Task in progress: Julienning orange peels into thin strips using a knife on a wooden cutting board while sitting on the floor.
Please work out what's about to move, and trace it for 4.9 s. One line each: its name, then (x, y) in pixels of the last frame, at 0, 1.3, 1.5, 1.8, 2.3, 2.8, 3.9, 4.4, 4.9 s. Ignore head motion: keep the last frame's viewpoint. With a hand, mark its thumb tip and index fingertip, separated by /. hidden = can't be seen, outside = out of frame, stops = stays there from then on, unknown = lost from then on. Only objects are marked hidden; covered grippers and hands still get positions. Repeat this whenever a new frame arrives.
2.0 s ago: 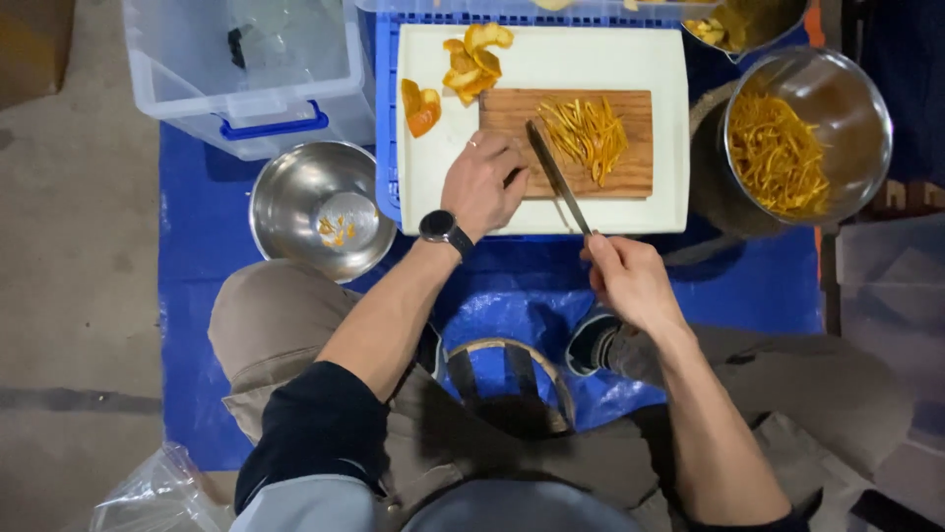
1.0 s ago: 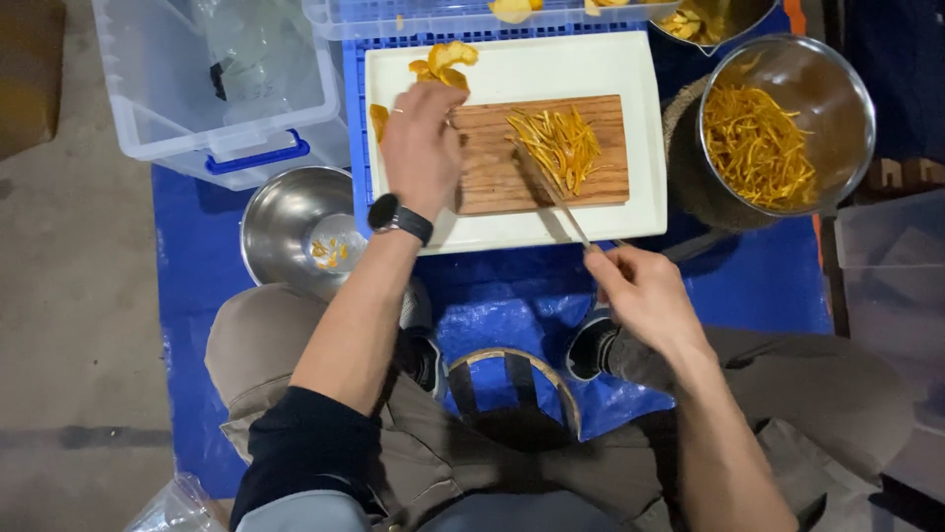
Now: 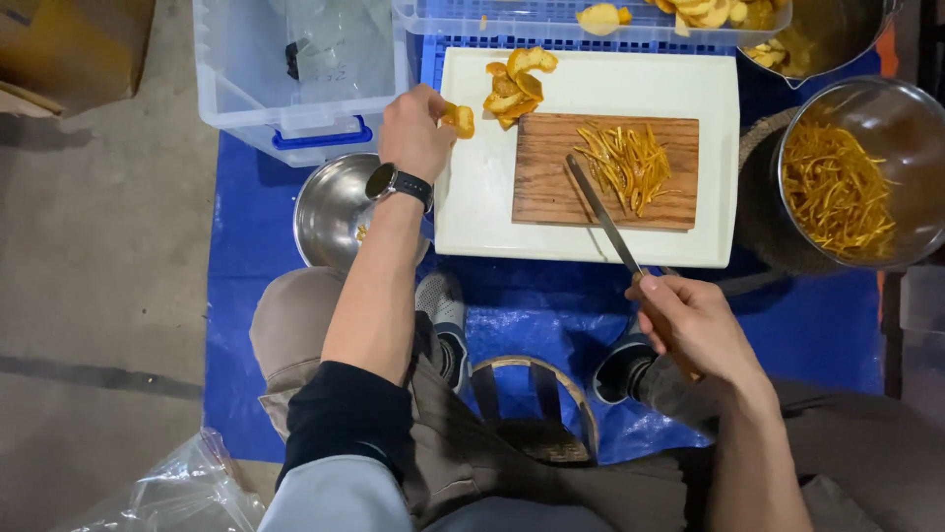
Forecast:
knife with wooden handle: (629, 263) (629, 258) (615, 256) (611, 246) (607, 241) (605, 244) (618, 241) (601, 236) (613, 241)
piece of orange peel: (459, 121) (544, 157) (578, 181) (581, 196) (583, 195) (578, 192) (579, 185) hidden hidden
left hand: (448, 133)/(441, 111) (524, 155)/(525, 131) (558, 183)/(560, 161) (560, 191)/(564, 177) (574, 198)/(575, 193) (572, 200)/(580, 195) (572, 196)/(574, 195) stops
right hand: (644, 278)/(626, 301) (638, 270)/(634, 316) (623, 266)/(615, 313) (623, 268)/(620, 316) (619, 266)/(615, 315) (618, 263)/(609, 316) (626, 267)/(620, 309) (609, 263)/(611, 304) (626, 269)/(619, 316)

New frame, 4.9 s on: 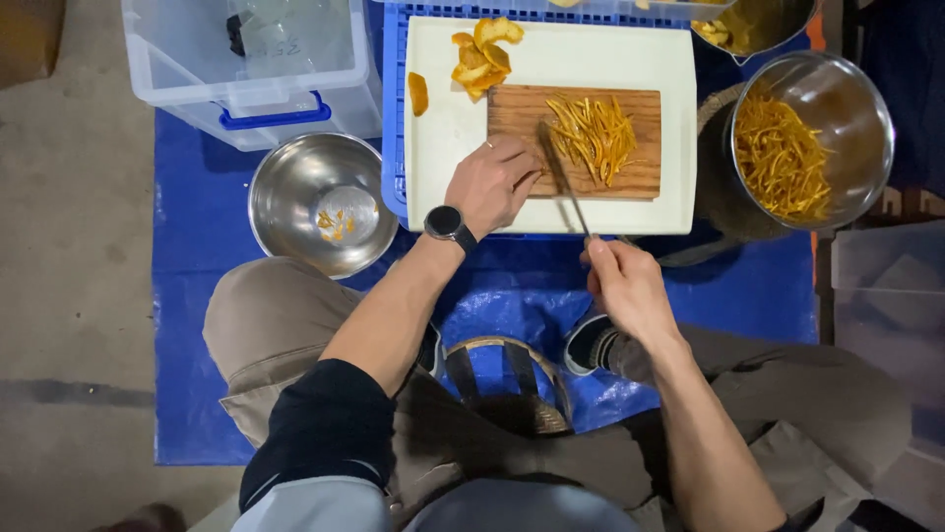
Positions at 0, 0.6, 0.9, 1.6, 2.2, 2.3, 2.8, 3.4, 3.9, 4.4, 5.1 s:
knife with wooden handle: (580, 217) (573, 229) (578, 211) (582, 233) (564, 207) (562, 204) (574, 224) (584, 238) (570, 224) (586, 213) (573, 235)
right hand: (594, 244)/(587, 291) (587, 254)/(584, 290) (592, 235)/(582, 284) (593, 256)/(586, 295) (576, 232)/(577, 280) (575, 229)/(572, 273) (591, 249)/(584, 301) (591, 258)/(589, 298) (582, 246)/(587, 302) (599, 241)/(592, 296) (584, 256)/(585, 307)

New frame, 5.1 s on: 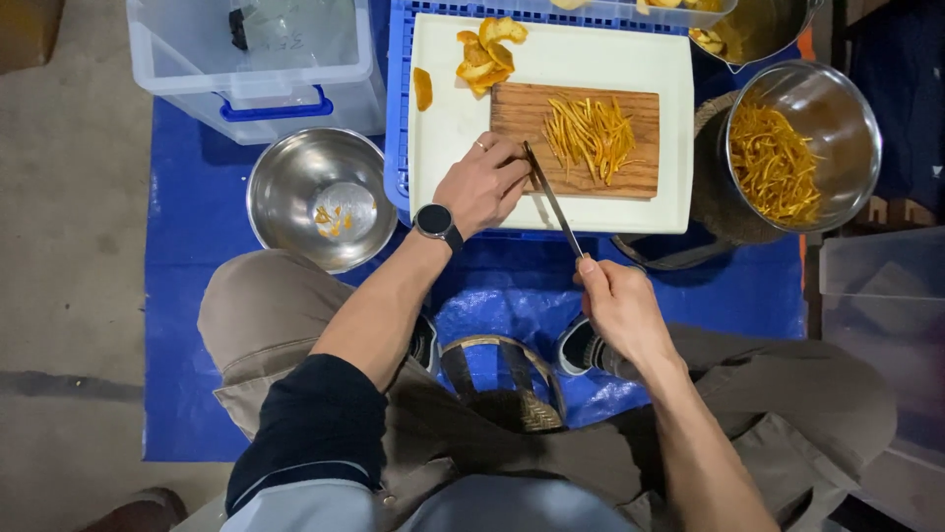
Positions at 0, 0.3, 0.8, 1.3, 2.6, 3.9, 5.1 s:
knife with wooden handle: (571, 239) (562, 223) (599, 214) (581, 217) (593, 214) (740, 199) (649, 223)
bunch of orange peel strips: (591, 134) (591, 134) (591, 134) (586, 142) (583, 108) (803, 152) hidden
left hand: (532, 173)/(527, 175) (530, 170)/(522, 174) (557, 184)/(552, 168) (549, 164)/(577, 153) (585, 106)/(588, 74) (734, 179)/(740, 154) (587, 100)/(584, 103)
right hand: (582, 261)/(583, 311) (578, 249)/(569, 276) (614, 244)/(607, 268) (583, 250)/(604, 249) (611, 219)/(575, 245) (755, 215)/(716, 211) (664, 236)/(638, 252)

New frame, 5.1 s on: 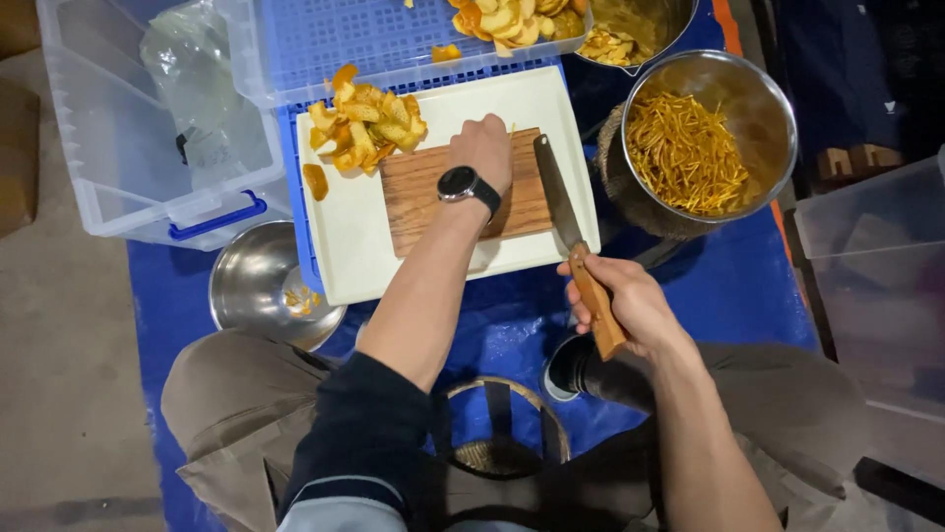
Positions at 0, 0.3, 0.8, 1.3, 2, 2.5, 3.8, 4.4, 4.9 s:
knife with wooden handle: (573, 242) (575, 243) (581, 253) (556, 267) (768, 275) (627, 243) (557, 246) (555, 251) (538, 283)
single orange peel strip: (512, 133) (512, 133) (512, 133) (526, 195) hidden hidden hidden hidden hidden
left hand: (492, 138)/(493, 141) (496, 171)/(486, 165) (494, 144)/(484, 148) (499, 177)/(489, 168) (682, 163)/(686, 157) (472, 133)/(473, 117) (396, 149)/(410, 141) (371, 153)/(392, 159) (457, 201)/(449, 203)
right hand: (590, 252)/(572, 274) (594, 252)/(569, 271) (602, 265)/(577, 284) (584, 279)/(560, 304) (789, 296)/(745, 304) (639, 265)/(624, 291) (570, 269)/(563, 290) (566, 271)/(565, 312) (551, 293)/(549, 327)

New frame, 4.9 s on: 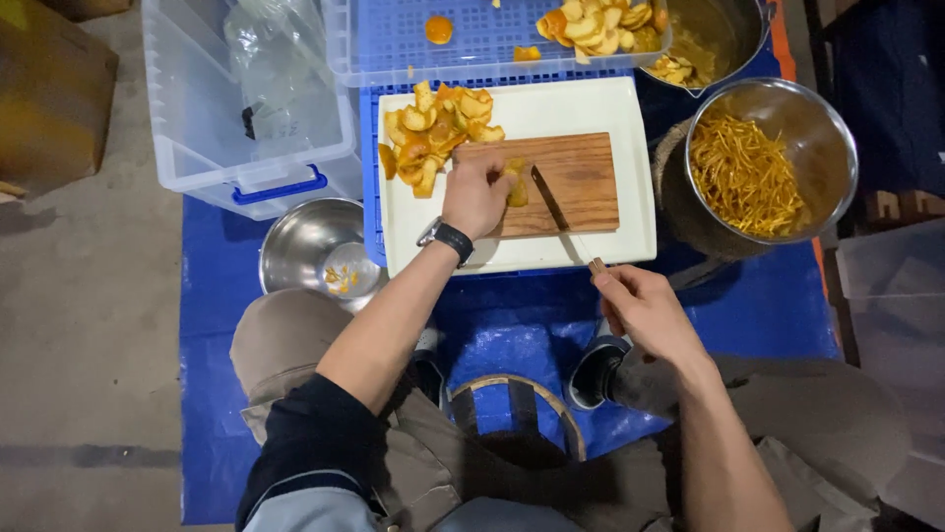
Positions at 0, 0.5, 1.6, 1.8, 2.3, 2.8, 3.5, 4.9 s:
knife with wooden handle: (589, 263) (591, 259) (577, 263) (573, 259) (573, 266) (567, 274) (575, 264) (560, 238)
piece of orange peel: (515, 183) (526, 179) (527, 192) (527, 191) (530, 194) (531, 196) (529, 193) (536, 196)
left hand: (514, 182)/(507, 183) (528, 198)/(508, 180) (532, 201)/(526, 203) stops
right hand: (601, 273)/(593, 305) (602, 280)/(596, 314) (590, 283)/(584, 321) (587, 285)/(576, 301) (589, 287)/(571, 310) (576, 298)/(568, 309) (582, 289)/(580, 295) (566, 270)/(571, 290)

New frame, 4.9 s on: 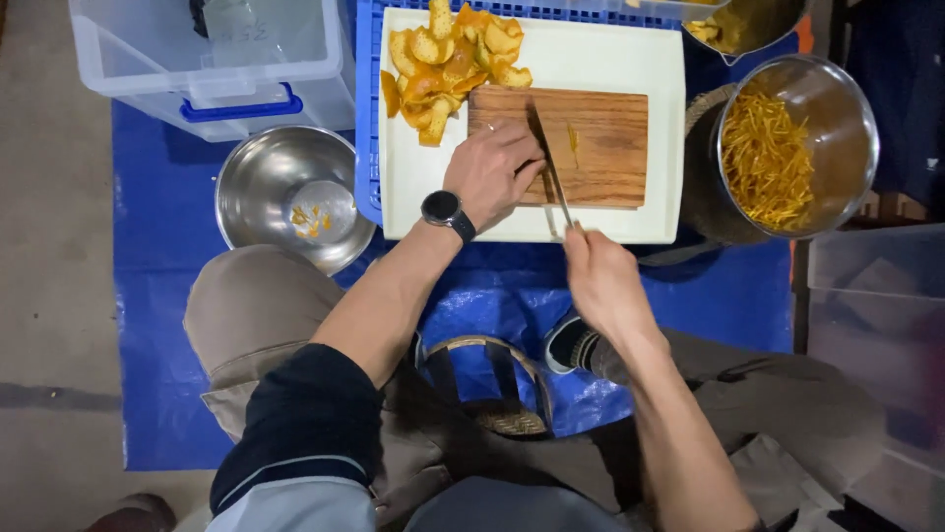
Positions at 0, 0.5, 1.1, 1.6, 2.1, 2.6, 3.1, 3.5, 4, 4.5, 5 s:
knife with wooden handle: (564, 205) (573, 221) (591, 224) (563, 198) (575, 224) (576, 228) (584, 213) (571, 225) (584, 217) (564, 202) (591, 203)
right hand: (569, 243)/(567, 262) (589, 257)/(574, 276) (593, 263)/(576, 278) (574, 235)/(562, 257) (588, 258)/(572, 274) (585, 257)/(578, 299) (590, 254)/(581, 286) (584, 253)/(571, 272) (594, 256)/(578, 287) (572, 239)/(567, 275) (593, 235)/(581, 277)

